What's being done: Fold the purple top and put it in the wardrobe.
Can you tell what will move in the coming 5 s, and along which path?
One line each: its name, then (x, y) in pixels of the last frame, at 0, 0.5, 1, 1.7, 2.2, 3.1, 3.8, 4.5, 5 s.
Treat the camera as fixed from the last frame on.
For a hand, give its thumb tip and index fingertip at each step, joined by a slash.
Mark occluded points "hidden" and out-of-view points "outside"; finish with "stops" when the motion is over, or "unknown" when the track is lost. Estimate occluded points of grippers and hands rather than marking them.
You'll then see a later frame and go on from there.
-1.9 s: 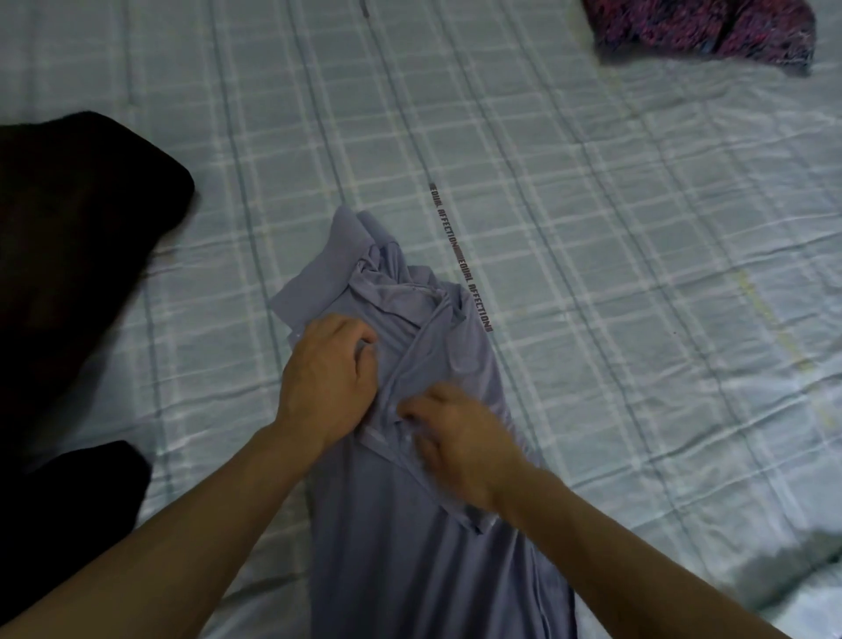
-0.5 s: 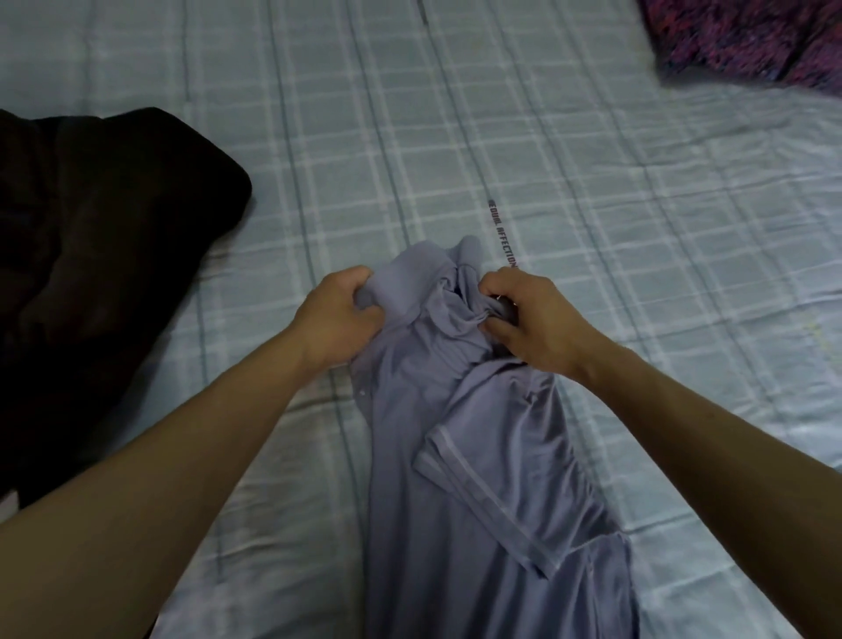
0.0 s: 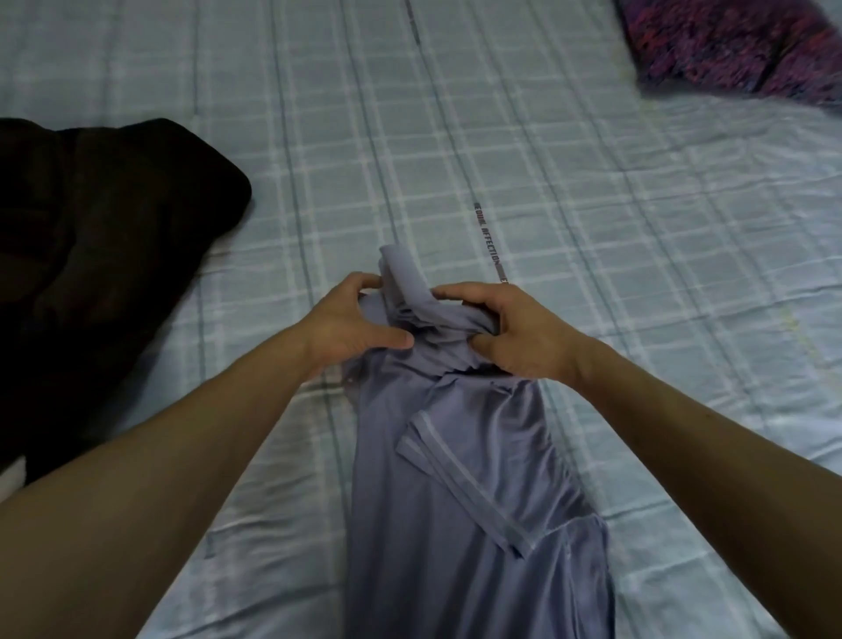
purple collared top: (460, 461) (456, 458) (479, 540) outside outside outside outside (450, 517) (447, 519)
left hand: (413, 342)/(386, 284) (391, 323)/(397, 313) (433, 355)/(403, 345) outside outside outside (393, 595)/(388, 611) (407, 486)/(401, 432) outside/(412, 584)
right hand: (482, 341)/(437, 291) (489, 324)/(450, 297) (506, 341)/(492, 336) outside outside outside (542, 582)/(545, 567) (464, 455)/(471, 402) (511, 594)/(492, 534)

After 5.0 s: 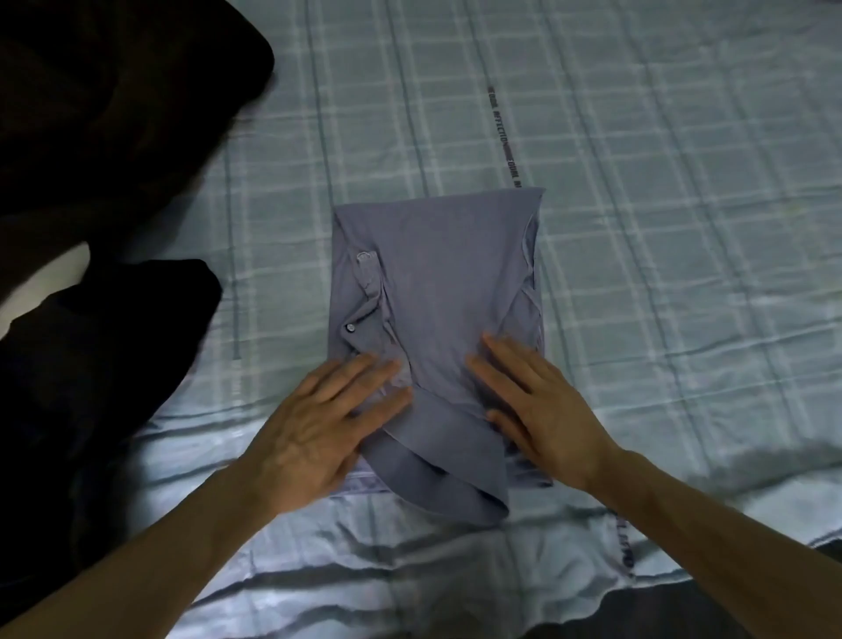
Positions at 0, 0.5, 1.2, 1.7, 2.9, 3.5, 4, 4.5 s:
purple collared top: (437, 343) (439, 345) (437, 342) (438, 340) (436, 240) (429, 245) stops
left hand: (356, 450)/(403, 387) (349, 505)/(395, 436) (366, 408)/(374, 408) (364, 502)/(383, 451) (344, 185)/(344, 193) (416, 233)/(412, 201) (419, 240)/(413, 197) (401, 323)/(405, 270)
right hand: (488, 406)/(476, 358) (489, 490)/(465, 440) (499, 403)/(503, 367) (506, 487)/(468, 410) (513, 178)/(526, 200) (419, 251)/(429, 196) (429, 255)/(435, 206) (459, 315)/(456, 247)

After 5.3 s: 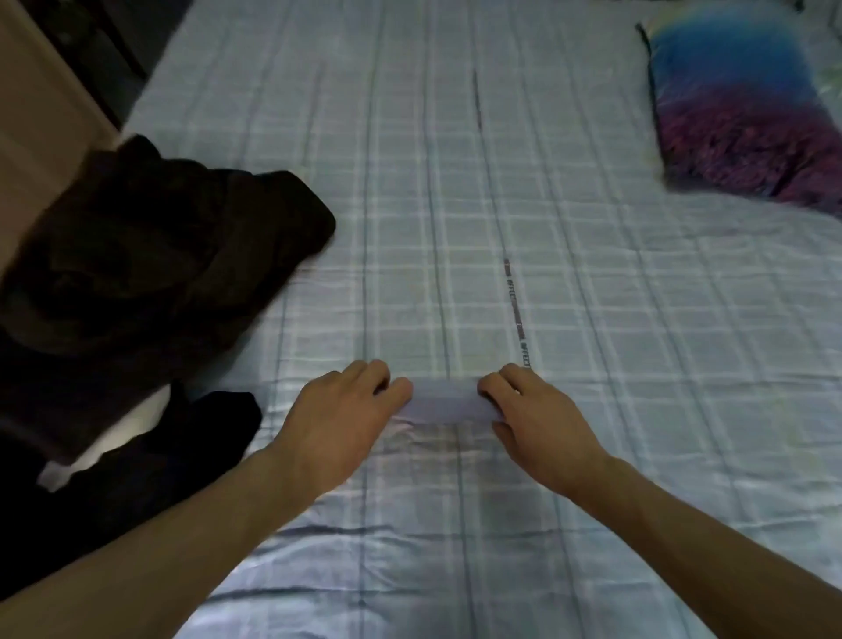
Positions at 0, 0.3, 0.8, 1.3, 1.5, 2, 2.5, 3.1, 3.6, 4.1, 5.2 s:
purple collared top: (445, 399) (373, 426) hidden hidden hidden hidden hidden hidden hidden hidden hidden
left hand: (334, 436)/(383, 406) (150, 518)/(243, 448) unknown
right hand: (499, 424)/(485, 397) (466, 431)/(437, 400) unknown

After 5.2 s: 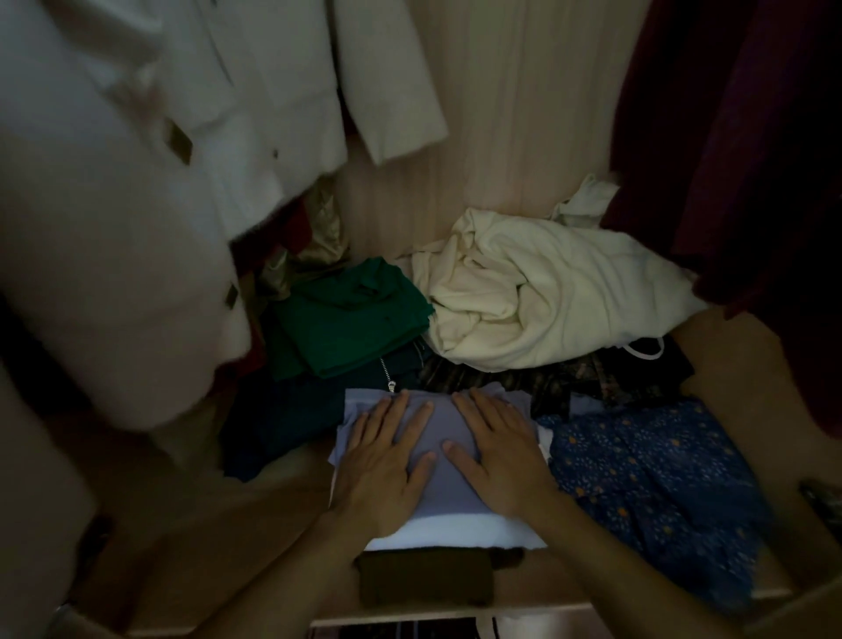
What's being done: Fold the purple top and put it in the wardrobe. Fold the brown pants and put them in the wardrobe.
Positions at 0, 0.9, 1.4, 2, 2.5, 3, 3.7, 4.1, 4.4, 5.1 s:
left hand: (431, 451)/(424, 402) (527, 576)/(520, 499) outside unknown
right hand: (448, 441)/(460, 393) outside/(603, 529) unknown

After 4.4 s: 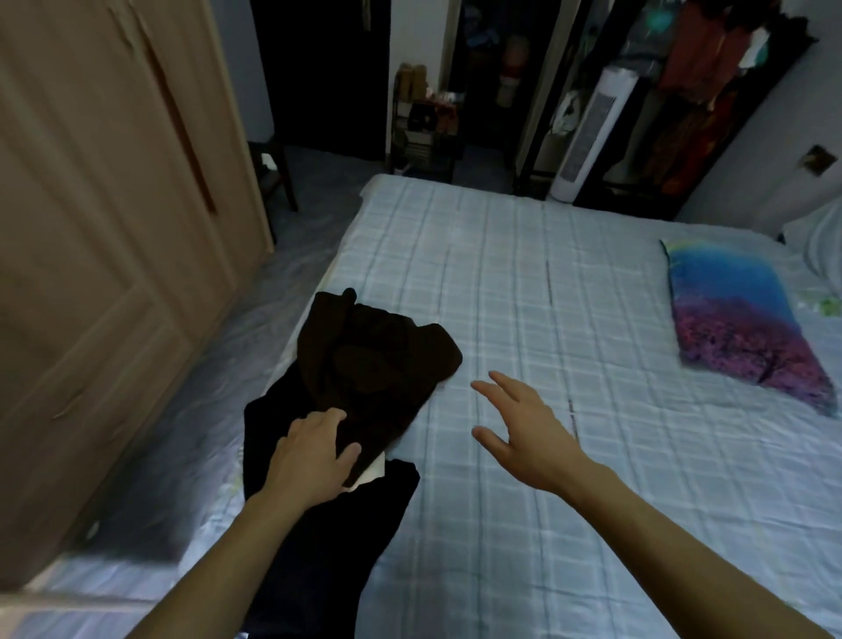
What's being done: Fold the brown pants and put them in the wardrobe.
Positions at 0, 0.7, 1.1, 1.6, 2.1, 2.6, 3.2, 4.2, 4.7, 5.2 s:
brown pants: (371, 369) (371, 369) (371, 366) (378, 352) (394, 352) (402, 404) (428, 461) (474, 463) (510, 448) (578, 435)
left hand: (359, 442)/(343, 411) (354, 367)/(345, 349) (364, 379)/(365, 351) (374, 360)/(371, 360) (402, 345)/(396, 342) (387, 355)/(388, 349) (464, 397)/(472, 394) (505, 453)/(509, 450) (451, 385)/(455, 352) (487, 339)/(532, 283)
right hand: (474, 426)/(475, 378) (402, 374)/(401, 341) (406, 382)/(407, 356) (413, 376)/(420, 340) (406, 340)/(394, 326) (449, 368)/(437, 364) (514, 441)/(493, 427) (527, 391)/(527, 379) (602, 384)/(601, 368) (714, 413)/(717, 389)

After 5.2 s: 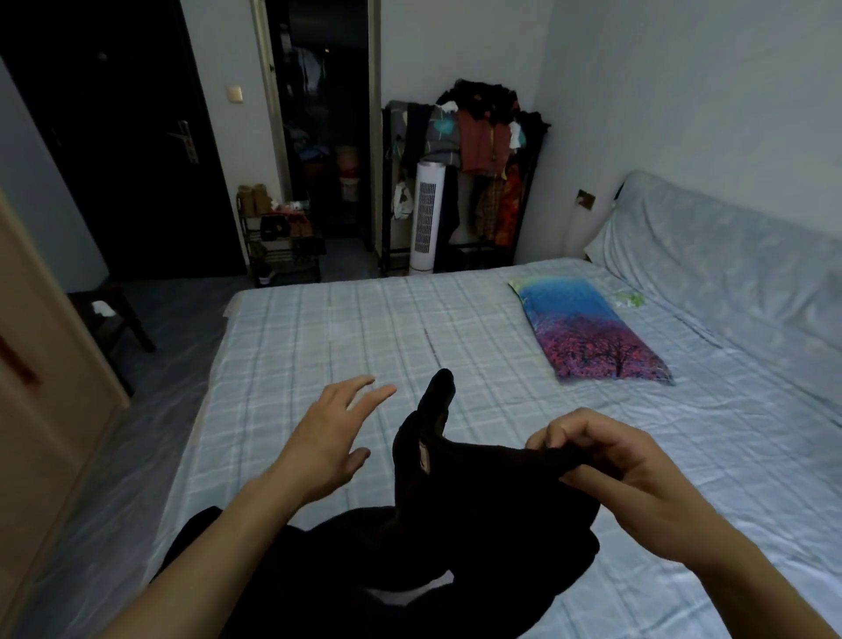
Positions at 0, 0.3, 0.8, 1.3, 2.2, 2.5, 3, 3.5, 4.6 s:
brown pants: (467, 534) (474, 537) (482, 514) (442, 556) (466, 619) outside outside hidden hidden
left hand: (369, 450)/(391, 383) (401, 433)/(451, 410) (371, 427)/(375, 420) (364, 410)/(377, 407) (314, 610)/(323, 584) (334, 577)/(345, 559) (553, 617)/(584, 603) unknown
right hand: (559, 468)/(548, 452) (559, 460)/(547, 447) (564, 427)/(564, 408) (478, 503)/(478, 472) (560, 499)/(553, 489) (615, 534)/(621, 532) outside unknown

